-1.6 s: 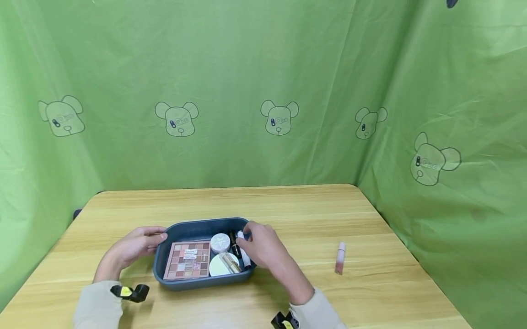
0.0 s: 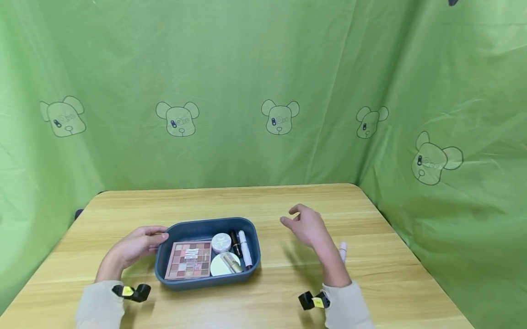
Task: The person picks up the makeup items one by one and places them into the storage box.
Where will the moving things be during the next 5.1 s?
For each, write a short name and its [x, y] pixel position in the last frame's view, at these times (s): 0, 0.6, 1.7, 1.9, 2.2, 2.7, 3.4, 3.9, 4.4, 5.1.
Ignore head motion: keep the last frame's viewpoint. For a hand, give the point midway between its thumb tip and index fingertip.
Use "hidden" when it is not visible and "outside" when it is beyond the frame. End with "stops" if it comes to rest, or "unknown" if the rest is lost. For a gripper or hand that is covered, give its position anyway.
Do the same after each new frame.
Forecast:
right hand: [299, 214] [322, 217] [347, 230] [347, 232] [348, 238] [351, 248] [349, 241] [346, 250] stops

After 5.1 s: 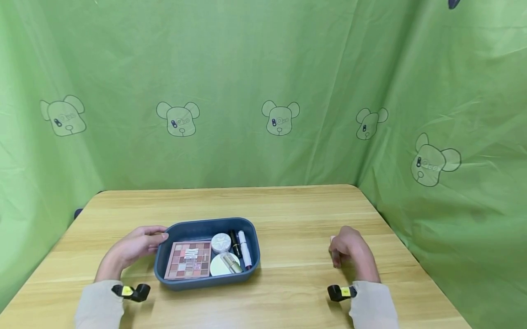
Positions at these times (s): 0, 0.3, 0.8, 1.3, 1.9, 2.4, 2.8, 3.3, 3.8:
pink lip gloss tube: [335, 253] [334, 252] [333, 252] [333, 249] [331, 242] [324, 239] [320, 237] [311, 234] [301, 233]
right hand: [346, 253] [344, 253] [344, 252] [343, 249] [341, 239] [335, 234] [332, 232] [322, 229] [312, 228]

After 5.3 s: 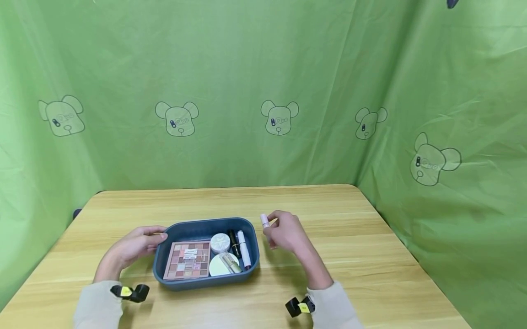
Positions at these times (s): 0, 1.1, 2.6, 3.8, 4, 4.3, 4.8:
pink lip gloss tube: [268, 229] [250, 233] [235, 245] [235, 250] stops
right hand: [278, 225] [262, 230] [248, 242] [248, 247] stops

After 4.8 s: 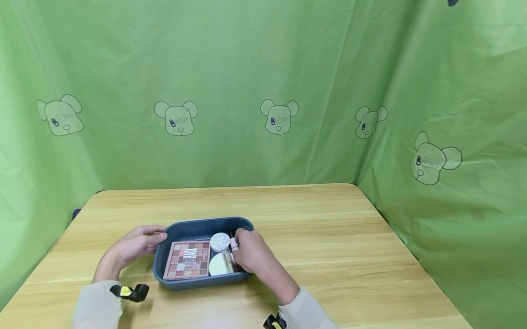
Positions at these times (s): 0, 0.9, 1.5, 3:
right hand: [249, 246] [250, 235] [261, 217] [265, 229]

